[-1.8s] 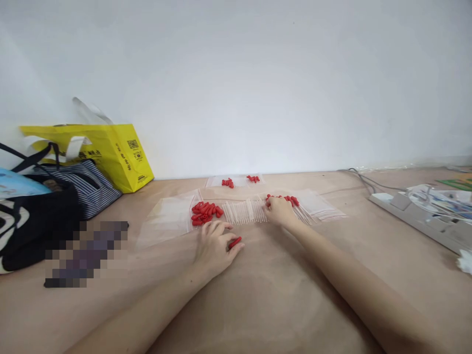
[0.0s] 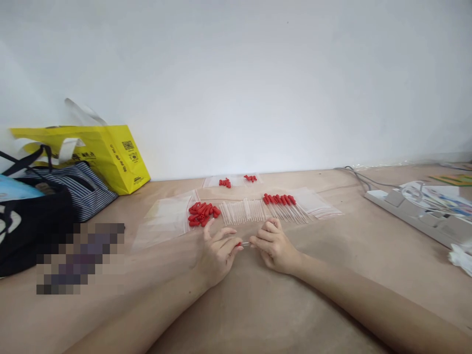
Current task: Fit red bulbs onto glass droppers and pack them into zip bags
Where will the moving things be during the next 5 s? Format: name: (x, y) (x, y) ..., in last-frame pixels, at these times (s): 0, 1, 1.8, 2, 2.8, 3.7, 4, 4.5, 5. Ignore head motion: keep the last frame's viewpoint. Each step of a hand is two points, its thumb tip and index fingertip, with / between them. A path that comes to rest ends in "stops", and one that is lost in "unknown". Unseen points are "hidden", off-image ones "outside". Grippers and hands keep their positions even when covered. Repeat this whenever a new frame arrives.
red rubber bulb: (238, 245) (238, 242) (239, 239) (257, 201) (266, 200) hidden hidden hidden hidden
glass dropper tube: (251, 245) (251, 242) (252, 239) (268, 212) hidden hidden hidden hidden hidden
red rubber bulb: hidden hidden hidden hidden hidden hidden (232, 231) (230, 244) (232, 237)
left hand: (240, 244)/(244, 247) (240, 243)/(243, 245) (239, 239)/(242, 233) (232, 232)/(229, 216) (213, 223)/(209, 216) (221, 212)/(221, 210) (230, 233)/(237, 232) (232, 250)/(235, 238) (230, 238)/(235, 240)
right hand: (257, 244)/(250, 246) (255, 243)/(250, 244) (256, 239)/(253, 240) (270, 215)/(268, 217) (268, 205)/(270, 209) (266, 236)/(267, 237) (264, 240)/(266, 240) (261, 243)/(265, 238) (259, 239)/(261, 241)

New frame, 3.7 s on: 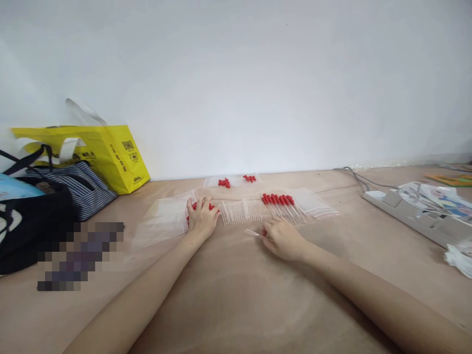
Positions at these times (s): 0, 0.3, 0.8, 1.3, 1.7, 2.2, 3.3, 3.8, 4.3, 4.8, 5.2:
red rubber bulb: hidden (230, 231) (228, 244) (230, 237) (233, 235) (233, 239) (238, 237) (233, 241) (253, 205) (262, 201) hidden
glass dropper tube: (254, 233) (254, 239) (254, 242) (252, 240) (248, 236) (247, 242) (252, 237) (249, 241) (265, 214) hidden hidden
left hand: (219, 212)/(220, 210) (229, 233)/(235, 231) (230, 249)/(233, 238) (229, 238)/(233, 239) (230, 238)/(238, 233) (232, 239)/(236, 241) (237, 244)/(236, 233) (238, 239)/(237, 243) (228, 231)/(225, 221) (210, 224)/(203, 220) (205, 222)/(201, 224)
right hand: (264, 236)/(265, 237) (262, 239)/(264, 240) (259, 243)/(264, 238) (257, 239)/(259, 241) (252, 238)/(249, 238) (250, 244)/(246, 245) (255, 238)/(251, 238) (250, 243)/(245, 243) (264, 216)/(265, 219) (266, 206)/(266, 207) (261, 210)/(263, 210)

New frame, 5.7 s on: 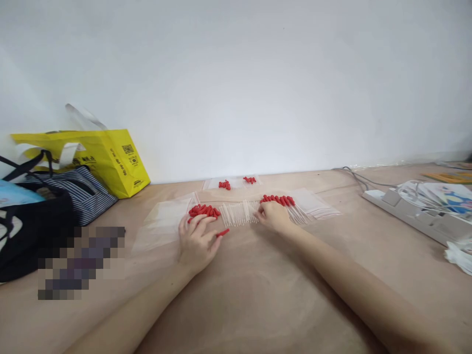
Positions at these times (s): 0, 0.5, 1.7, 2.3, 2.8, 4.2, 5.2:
red rubber bulb: (223, 232) (232, 242) (236, 236) (237, 243) (238, 245) (253, 209) (262, 202)
glass dropper tube: (257, 214) (253, 238) (250, 239) (249, 242) (250, 243) (264, 218) hidden
left hand: (220, 233)/(219, 235) (235, 244)/(235, 241) (235, 238)/(240, 236) (239, 242)/(242, 246) (240, 242)/(243, 247) (227, 231)/(224, 218) (209, 222)/(204, 216)
right hand: (258, 214)/(261, 217) (262, 240)/(266, 238) (255, 241)/(249, 242) (257, 242)/(248, 245) (250, 243)/(245, 247) (265, 221)/(263, 222) (262, 209)/(264, 210)

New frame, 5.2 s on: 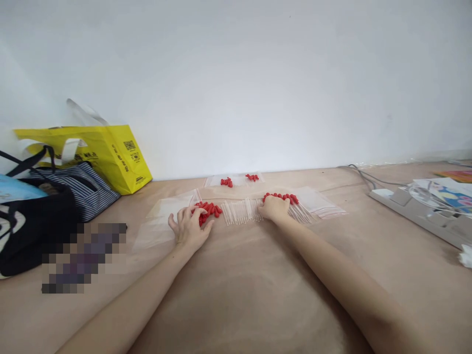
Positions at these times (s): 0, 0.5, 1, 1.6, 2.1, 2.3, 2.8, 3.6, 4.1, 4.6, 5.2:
red rubber bulb: hidden hidden hidden (232, 247) (234, 242) (236, 236) (236, 236) (239, 243) (239, 244) (238, 236) (254, 203)
glass dropper tube: hidden (259, 211) (260, 234) (258, 241) (258, 241) (256, 235) (251, 238) (252, 243) (251, 244) (253, 236) (266, 212)
left hand: (210, 220)/(205, 214) (221, 214)/(219, 210) (220, 211)/(219, 210) (225, 247)/(233, 246) (237, 243)/(239, 242) (235, 236)/(240, 237) (237, 237)/(241, 237) (239, 242)/(243, 244) (241, 243)/(243, 246) (241, 243)/(240, 235) (228, 231)/(223, 216)
right hand: (264, 207)/(266, 209) (262, 209)/(264, 212) (267, 237)/(270, 238) (267, 242)/(270, 241) (263, 240)/(267, 240) (263, 235)/(264, 237) (255, 243)/(254, 244) (258, 241)/(256, 246) (251, 244)/(248, 248) (254, 239)/(252, 242) (267, 216)/(266, 219)

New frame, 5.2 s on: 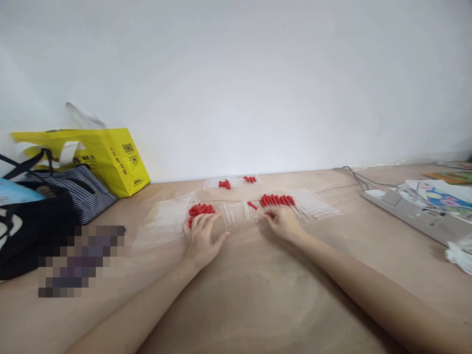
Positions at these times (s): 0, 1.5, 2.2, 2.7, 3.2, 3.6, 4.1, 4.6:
red rubber bulb: hidden hidden (194, 218) (194, 218) (237, 247) (239, 245) (237, 234) (236, 239)
glass dropper tube: hidden hidden (258, 225) (261, 223) (260, 236) (259, 240) (252, 233) (250, 242)
left hand: (227, 232)/(222, 217) (200, 213)/(198, 214) (201, 212)/(199, 215) (199, 213)/(198, 214) (230, 245)/(231, 244) (239, 246)/(242, 246) (237, 237)/(241, 234) (237, 239)/(240, 241)
right hand: (265, 217)/(264, 219) (260, 214)/(262, 214) (264, 237)/(264, 236) (267, 224)/(270, 224) (269, 236)/(271, 234) (263, 238)/(267, 237) (257, 236)/(254, 237) (253, 243)/(250, 246)

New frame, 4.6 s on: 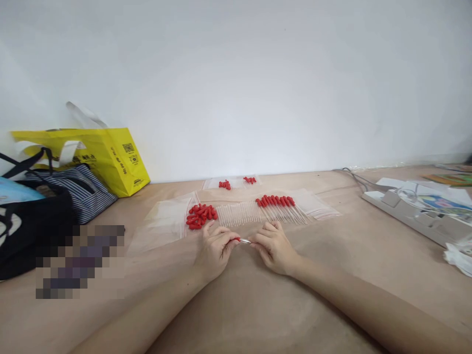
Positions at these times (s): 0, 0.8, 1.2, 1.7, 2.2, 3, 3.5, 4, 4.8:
red rubber bulb: (236, 240) (238, 246) (238, 245) (239, 248) (257, 202) (260, 201) hidden hidden hidden
glass dropper tube: (250, 243) (251, 245) (253, 245) (252, 248) (265, 210) hidden hidden hidden hidden
left hand: (237, 239)/(240, 241) (243, 247)/(242, 246) (241, 247)/(241, 244) (242, 247)/(241, 249) (217, 225)/(212, 218) (211, 218)/(209, 210) (216, 212)/(212, 210) (214, 210)/(212, 213) (225, 235)/(226, 235)
right hand: (253, 244)/(250, 247) (250, 247)/(249, 248) (255, 246)/(254, 246) (252, 248)/(252, 252) (264, 211)/(264, 211) (262, 209)/(262, 210) (262, 214)/(262, 213) (259, 212)/(262, 213) (266, 242)/(270, 242)

